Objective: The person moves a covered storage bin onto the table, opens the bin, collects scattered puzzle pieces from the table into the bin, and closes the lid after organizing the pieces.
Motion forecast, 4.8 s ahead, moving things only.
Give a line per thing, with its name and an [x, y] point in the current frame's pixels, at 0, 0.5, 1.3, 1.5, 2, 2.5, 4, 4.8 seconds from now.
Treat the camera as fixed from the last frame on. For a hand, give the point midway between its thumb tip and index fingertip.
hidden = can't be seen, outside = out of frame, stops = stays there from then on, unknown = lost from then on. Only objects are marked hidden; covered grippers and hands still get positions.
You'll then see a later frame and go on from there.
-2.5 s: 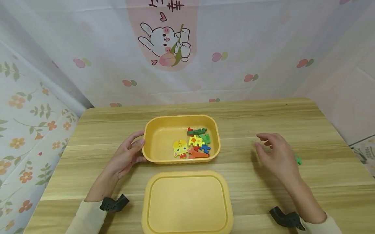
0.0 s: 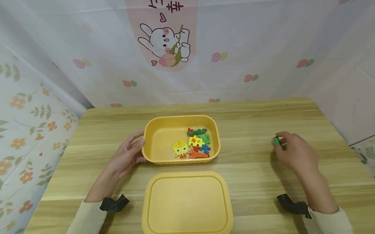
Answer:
green puzzle piece: [278, 142] [265, 134] [243, 128] [238, 126] [229, 128] [225, 127] stops
right hand: [279, 140] [266, 133] [245, 123] [239, 122] [230, 122] [226, 121] stops

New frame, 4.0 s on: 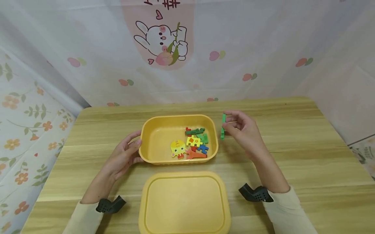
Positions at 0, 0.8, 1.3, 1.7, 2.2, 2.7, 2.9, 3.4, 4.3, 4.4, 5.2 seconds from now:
green puzzle piece: [223, 126] [221, 127] [220, 128] [219, 129] [218, 130] [218, 130] [218, 130] [217, 130] [216, 131] [216, 131] [225, 126]
right hand: [225, 119] [224, 120] [222, 121] [221, 122] [220, 123] [220, 123] [219, 123] [219, 123] [217, 124] [217, 124] [228, 118]

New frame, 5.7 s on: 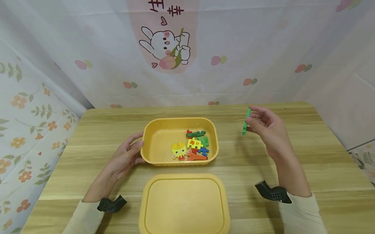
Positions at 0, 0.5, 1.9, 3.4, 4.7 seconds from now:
green puzzle piece: [246, 122] [242, 123] [236, 125] [229, 127] [225, 129]
right hand: [249, 114] [244, 115] [239, 118] [232, 119] [228, 121]

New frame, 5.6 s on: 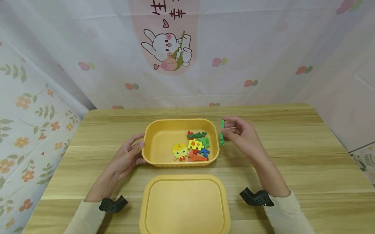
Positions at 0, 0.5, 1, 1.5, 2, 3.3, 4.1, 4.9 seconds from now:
green puzzle piece: [222, 132] [220, 132] [219, 134] [217, 135] [215, 137] stops
right hand: [224, 125] [222, 126] [220, 127] [219, 128] [216, 130] stops

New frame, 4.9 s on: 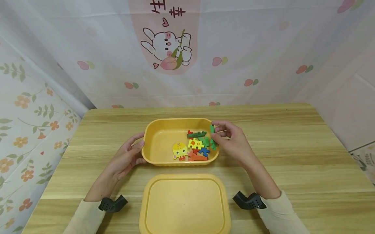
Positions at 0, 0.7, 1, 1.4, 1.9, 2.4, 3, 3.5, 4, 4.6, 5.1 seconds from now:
green puzzle piece: [212, 137] [213, 137] [212, 137] [212, 137] [212, 137] [212, 137] [212, 138] [208, 150] stops
left hand: [147, 138] [146, 138] [147, 138] [147, 138] [147, 138] [146, 138] [147, 138] [147, 138] [147, 138] [147, 138] [143, 146]
right hand: [213, 129] [213, 129] [213, 130] [213, 130] [213, 130] [213, 130] [213, 130] [213, 130] [213, 130] [214, 130] [225, 141]

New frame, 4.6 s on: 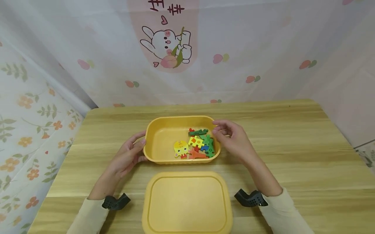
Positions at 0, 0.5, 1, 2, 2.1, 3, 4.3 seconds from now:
yellow plastic bin lid: [187, 204] [187, 204] [187, 204] [188, 204] [187, 204] [185, 196] [185, 192]
left hand: [148, 137] [145, 145] [142, 176] [149, 192] [148, 193] [147, 190] [140, 187]
right hand: [215, 128] [226, 139] [225, 165] [225, 184] [226, 185] [226, 187] [228, 180]

